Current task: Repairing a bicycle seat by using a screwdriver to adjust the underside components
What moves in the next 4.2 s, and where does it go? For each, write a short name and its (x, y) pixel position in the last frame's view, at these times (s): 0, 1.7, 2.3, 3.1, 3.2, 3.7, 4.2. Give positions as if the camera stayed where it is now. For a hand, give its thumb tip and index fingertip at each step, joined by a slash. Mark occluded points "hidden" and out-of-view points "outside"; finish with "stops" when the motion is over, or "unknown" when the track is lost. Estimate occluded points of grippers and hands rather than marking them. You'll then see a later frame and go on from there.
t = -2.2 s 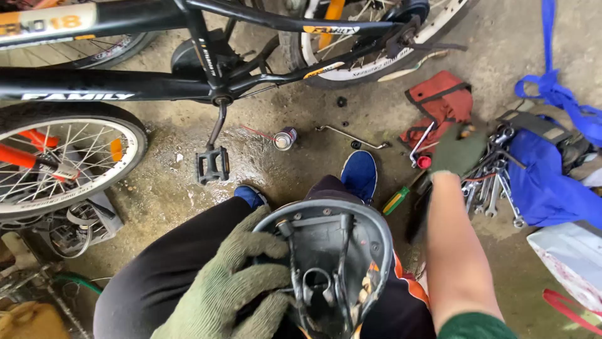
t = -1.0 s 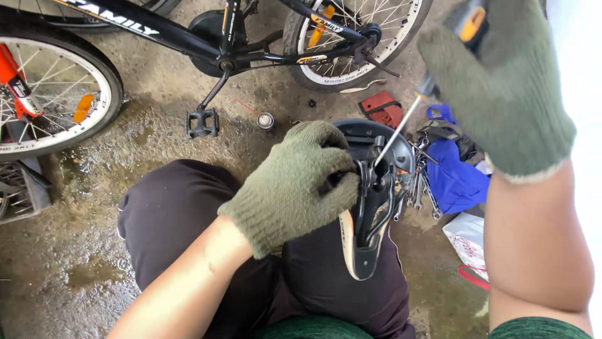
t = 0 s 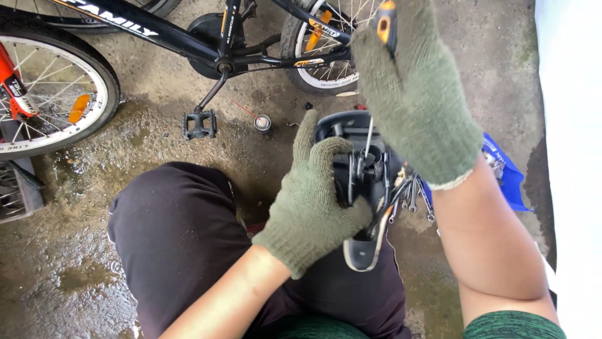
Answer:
black bicycle saddle: (362, 184) (385, 182) (391, 194) (392, 184) (393, 182) (376, 175) (371, 173)
black and orange screwdriver: (381, 66) hidden (490, 219) (413, 202) (415, 200) (421, 184) (427, 191)
left hand: (363, 206)/(344, 147) (368, 203)/(366, 153) (372, 210)/(358, 143) (388, 204)/(369, 145) (389, 205)/(368, 150) (371, 165)/(370, 106) (348, 172)/(343, 110)

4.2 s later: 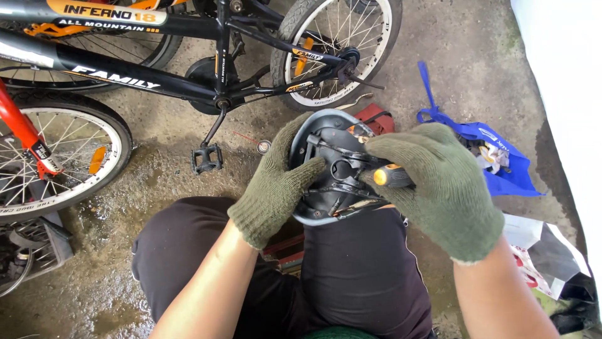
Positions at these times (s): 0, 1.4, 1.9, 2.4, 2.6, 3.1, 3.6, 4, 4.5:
black bicycle saddle: (343, 169) (350, 164) (357, 168) (351, 166) (351, 166) (348, 172) (345, 165) (341, 162) (341, 162)
black and orange screwdriver: (388, 176) (465, 175) (474, 178) (448, 156) (447, 154) (441, 145) (422, 158) (424, 138) (445, 142)
left hand: (321, 171)/(312, 119) (316, 169)/(303, 130) (320, 177)/(305, 118) (316, 174)/(306, 115) (317, 173)/(305, 115) (327, 167)/(306, 128) (318, 162)/(312, 116) (313, 162)/(308, 117) (314, 161)/(304, 122)
right hand: (367, 177)/(374, 149) (438, 180)/(437, 164) outside/(525, 163) (557, 138)/(516, 141) (560, 147)/(519, 129) (526, 95)/(488, 102) (506, 110)/(461, 125) (542, 95)/(490, 111) (561, 112)/(537, 113)

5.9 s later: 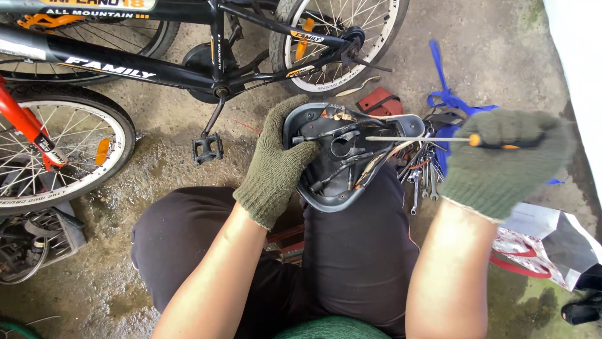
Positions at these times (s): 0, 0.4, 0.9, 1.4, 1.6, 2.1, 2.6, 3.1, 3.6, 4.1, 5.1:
black bicycle saddle: (342, 151) (345, 154) (339, 148) (321, 127) (313, 121) (302, 103) (304, 111) (306, 110) (305, 118) (314, 136) (316, 132)
black and orange screwdriver: (472, 140) (456, 142) (497, 129) hidden hidden hidden hidden hidden hidden hidden hidden
dark metal clamp bolt: hidden hidden hidden (439, 134) (438, 129) (336, 124) (336, 127) (337, 127) (335, 142) (340, 147) (347, 145)
left hand: (310, 154)/(305, 103) (312, 152)/(307, 103) (308, 147)/(298, 98) (307, 132)/(282, 103) (300, 121)/(266, 97) (283, 129)/(257, 89) (288, 112)/(257, 80) (286, 111)/(257, 77) (287, 117)/(264, 84) (304, 140)/(280, 95) (300, 129)/(277, 96)
right hand: (553, 120)/(539, 139) (595, 124)/(567, 108) outside/(572, 120) (441, 122)/(450, 117) (419, 119)/(434, 104) (330, 136)/(342, 120) (338, 130)/(341, 125) (340, 129)/(346, 132) (338, 139)/(342, 145) (339, 154)/(350, 152) (348, 157)/(358, 152)

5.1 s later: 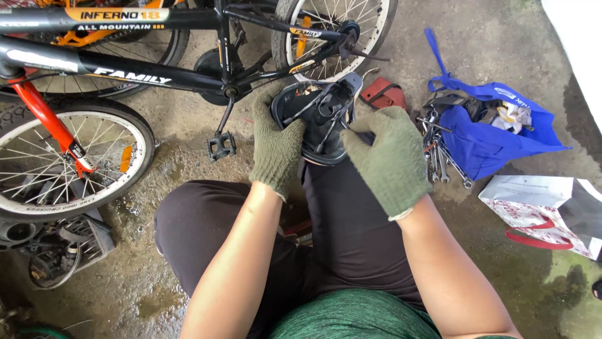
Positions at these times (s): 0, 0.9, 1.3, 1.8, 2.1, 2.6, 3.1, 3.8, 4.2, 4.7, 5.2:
black bicycle saddle: (316, 118) (321, 122) (322, 122) (324, 120) (328, 122) (329, 116) (326, 123) (328, 128) (328, 128) (325, 122) (322, 130)
dark metal clamp bolt: (344, 124) (352, 128) (348, 130) (357, 126) (357, 129) (356, 132) (347, 137) (349, 139) (352, 142) (347, 148) (356, 153)
left hand: (302, 115)/(278, 86) (308, 120)/(294, 86) (312, 117)/(297, 83) (314, 117)/(297, 85) (316, 114)/(296, 88) (311, 114)/(294, 82) (307, 125)/(295, 88) (312, 124)/(296, 93) (308, 126)/(295, 87) (306, 121)/(285, 90) (306, 127)/(286, 98)
right hand: (346, 135)/(355, 130) (362, 139)/(359, 129) (356, 144)/(354, 135) (367, 143)/(369, 122) (361, 140)/(365, 130) (354, 147)/(365, 132) (349, 143)/(352, 132) (353, 150)/(358, 142) (358, 152)/(359, 141) (340, 160)/(352, 136) (356, 167)/(358, 153)

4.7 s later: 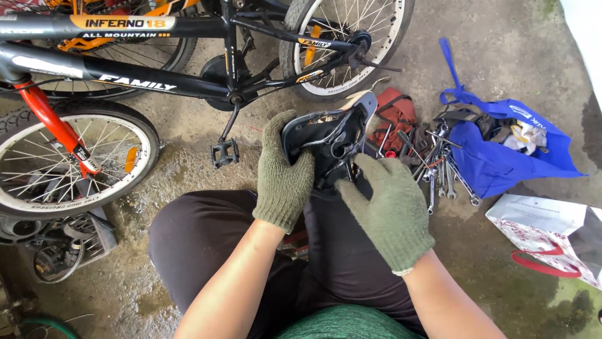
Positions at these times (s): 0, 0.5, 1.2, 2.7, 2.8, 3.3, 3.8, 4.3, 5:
black bicycle saddle: (329, 143) (326, 150) (324, 170) (330, 167) (328, 165) (326, 158) (326, 167) (329, 167) (323, 161)
dark metal clamp bolt: (351, 169) (359, 177) (353, 167) (357, 162) (356, 169) hidden hidden hidden (348, 153)
left hand: (309, 142)/(289, 109) (309, 146)/(290, 116) (303, 172)/(293, 150) (303, 161)/(302, 158) (304, 161)/(301, 159) (306, 162)/(301, 164) (305, 165)/(300, 165) (304, 160)/(301, 161) (303, 156)/(303, 144)
right hand: (343, 182)/(357, 158) (359, 192)/(361, 177) (351, 178)/(354, 165) (355, 172)/(364, 150) (349, 183)/(354, 151) (328, 200)/(328, 176) (339, 196)/(327, 182) (335, 192)/(330, 180) (347, 160)/(352, 159)

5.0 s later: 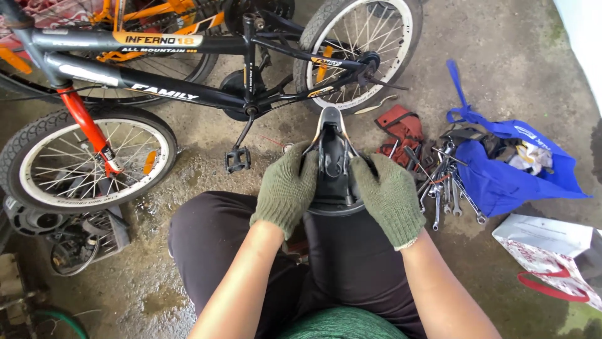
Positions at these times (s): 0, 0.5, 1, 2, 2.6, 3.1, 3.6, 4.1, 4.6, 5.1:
black bicycle saddle: (331, 165) (330, 161) (327, 163) (339, 163) (341, 165) (340, 164) (345, 163) (347, 158) stops
dark metal clamp bolt: (356, 158) (359, 154) (353, 158) (356, 166) (360, 168) (355, 165) (366, 170) (372, 162) stops
left hand: (312, 159)/(313, 149) (307, 148)/(307, 156) (307, 144)/(303, 151) (320, 143)/(314, 156) (322, 145)/(316, 159) (322, 145)/(315, 159) (324, 145)/(318, 163) (324, 139)/(320, 154) (326, 142)/(320, 157) (328, 143)/(323, 158)
right hand: (354, 165)/(359, 165) (361, 161)/(361, 165) (349, 164)/(361, 149) (359, 174)/(363, 153) (358, 177)/(364, 158) (357, 173)/(364, 155) (361, 179)/(378, 153) (374, 172)/(380, 155) (376, 168)/(386, 159) (378, 171)/(387, 164)

